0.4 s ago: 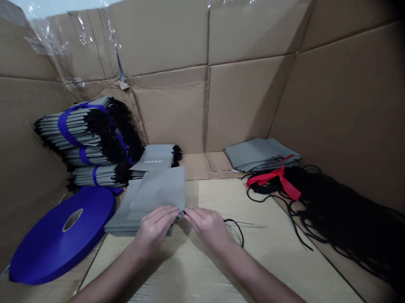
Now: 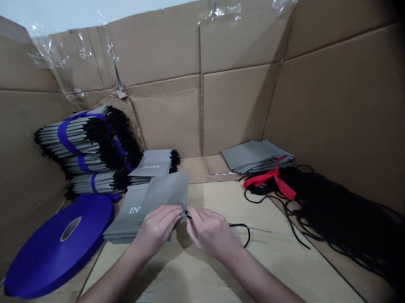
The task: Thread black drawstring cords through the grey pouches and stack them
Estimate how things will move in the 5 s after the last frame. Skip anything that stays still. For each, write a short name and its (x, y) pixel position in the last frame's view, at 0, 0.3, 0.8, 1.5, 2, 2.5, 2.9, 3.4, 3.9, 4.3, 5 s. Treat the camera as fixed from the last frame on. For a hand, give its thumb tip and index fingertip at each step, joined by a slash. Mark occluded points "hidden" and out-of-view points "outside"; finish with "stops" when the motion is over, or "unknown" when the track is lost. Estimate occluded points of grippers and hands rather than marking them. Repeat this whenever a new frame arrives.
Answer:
grey INTEX pouch: (165, 194) (161, 198) (157, 199) (156, 200) (157, 201) (157, 200) (157, 200) (160, 203) (158, 202) (159, 200) (150, 195)
black drawstring cord: (247, 230) (236, 225) (234, 225) (231, 218) (233, 225) (233, 228) (229, 220) (236, 226) (234, 226) (233, 231) (192, 218)
thin metal threading needle: (237, 226) (234, 219) (228, 222) (220, 215) (225, 224) (226, 227) (224, 221) (228, 227) (227, 226) (214, 220) (194, 211)
left hand: (178, 219)/(185, 214) (175, 221)/(181, 217) (172, 222)/(180, 219) (172, 220)/(176, 214) (171, 222)/(175, 222) (170, 218)/(174, 222) (175, 223)/(178, 222) (174, 225)/(179, 223) (174, 224)/(179, 223) (175, 222)/(180, 220) (167, 212)/(173, 209)
right hand: (190, 220)/(187, 216) (192, 216)/(195, 221) (187, 220)/(192, 227) (186, 217)/(190, 222) (184, 223)/(188, 230) (184, 220)/(192, 227) (189, 218)/(191, 226) (186, 221)/(192, 229) (185, 221)/(191, 226) (183, 222)/(189, 227) (198, 211)/(202, 210)

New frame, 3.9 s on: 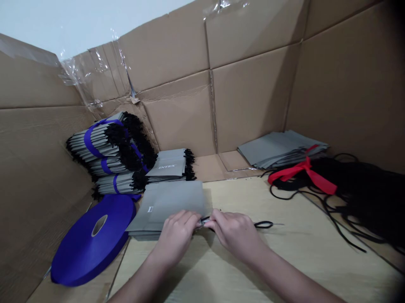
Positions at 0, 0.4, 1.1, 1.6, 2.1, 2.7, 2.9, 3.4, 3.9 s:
grey INTEX pouch: (178, 199) (179, 198) (170, 192) (176, 196) (175, 199) (195, 199) (195, 199) (209, 206) (214, 213)
black drawstring cord: (265, 224) (264, 229) (215, 216) (209, 220) (208, 217) (239, 200) (239, 202) (249, 213) (265, 217)
thin metal threading needle: (256, 224) (240, 217) (216, 208) (262, 213) hidden hidden hidden hidden hidden
left hand: (196, 222)/(202, 221) (197, 220)/(202, 218) (188, 209)/(194, 207) (191, 216)/(199, 211) (193, 219)/(200, 215) (169, 199)/(169, 194) (166, 198)/(166, 196) (177, 203)/(175, 205) (179, 204)/(181, 204)
right hand: (207, 218)/(215, 225) (205, 220)/(212, 225) (221, 208)/(225, 207) (216, 213)/(217, 221) (220, 214)/(215, 213) (244, 198)/(236, 198) (251, 200)/(243, 203) (251, 215)/(242, 216) (246, 208)/(249, 216)

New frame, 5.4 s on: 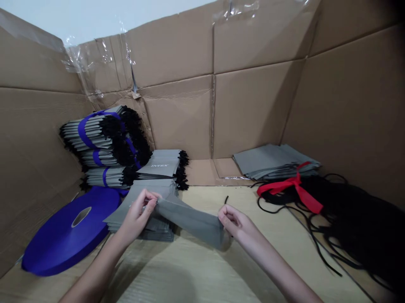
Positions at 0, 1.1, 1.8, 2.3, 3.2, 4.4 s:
grey INTEX pouch: (192, 221) (195, 216) (194, 225) (196, 232) (206, 220) (199, 219)
black drawstring cord: (226, 200) (228, 208) (235, 222) (234, 222) hidden (144, 188)
left hand: (154, 199)/(155, 204) (156, 207)/(158, 214) (145, 196)/(149, 206) (156, 198)/(150, 209) (169, 209)/(161, 221) (158, 198)/(153, 204)
right hand: (215, 213)/(221, 222) (216, 221)/(217, 229) (218, 217)/(221, 226) (219, 215)/(222, 225) (231, 209)/(231, 215) (223, 208)/(225, 216)

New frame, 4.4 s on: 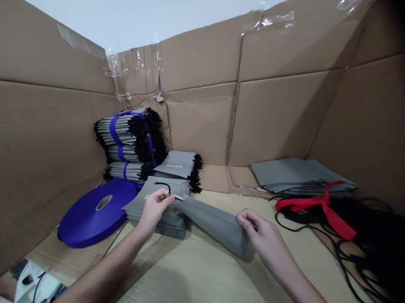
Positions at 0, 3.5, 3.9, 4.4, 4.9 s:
grey INTEX pouch: (214, 223) hidden (280, 272) (254, 245) (240, 263)
black drawstring cord: (163, 185) outside (221, 290) (214, 275) (205, 223)
thin metal threading needle: hidden hidden (229, 198) (238, 184) (207, 213)
left hand: (176, 196)/(171, 201) (223, 246)/(221, 247) (217, 231)/(217, 232) (207, 218)/(208, 223) (201, 215)/(200, 211)

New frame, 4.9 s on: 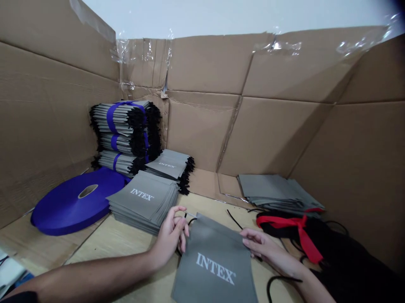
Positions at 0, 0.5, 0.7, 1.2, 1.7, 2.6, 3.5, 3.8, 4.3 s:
grey INTEX pouch: (215, 263) (219, 263) (219, 262) (226, 271) (244, 258) (234, 281) (229, 278) (232, 281) (230, 274)
black drawstring cord: (189, 222) (182, 251) (182, 248) (185, 253) (194, 241) (189, 267) stops
thin metal threading needle: (192, 213) (195, 216) (194, 214) (195, 220) (204, 240) hidden hidden (259, 234) hidden
left hand: (187, 215)/(186, 211) (188, 215)/(191, 215) (189, 215)/(191, 216) (194, 220)/(193, 219) (194, 223)/(191, 231) (200, 242)/(201, 245) (199, 233)/(195, 241) (198, 233)/(193, 242) (199, 231)/(192, 239)
right hand: (242, 237)/(240, 240) (243, 238)/(241, 239) (243, 238)/(240, 238) (245, 242)/(240, 242) (267, 252)/(263, 257) (251, 244)/(250, 243) (254, 227)/(255, 229) (264, 228)/(262, 230) (252, 220)/(249, 228)

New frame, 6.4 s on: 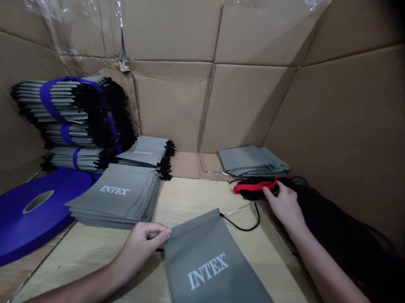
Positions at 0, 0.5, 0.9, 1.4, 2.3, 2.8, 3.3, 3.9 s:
grey INTEX pouch: (209, 265) (203, 259) (204, 254) (202, 254) (206, 260) (206, 264) (193, 277) (184, 276)
black drawstring cord: (246, 229) (255, 208) (254, 204) (236, 223) (218, 212) (218, 215) (216, 223) (213, 225)
thin metal threading needle: hidden hidden hidden hidden (230, 212) (251, 210) (254, 207) (250, 206)
left hand: (172, 230)/(167, 246) (171, 228)/(168, 241) (169, 226)/(168, 237) (168, 224)/(167, 238) (166, 239)/(169, 232) (201, 223)/(193, 215) (187, 225)/(195, 205) (196, 218)/(203, 216)

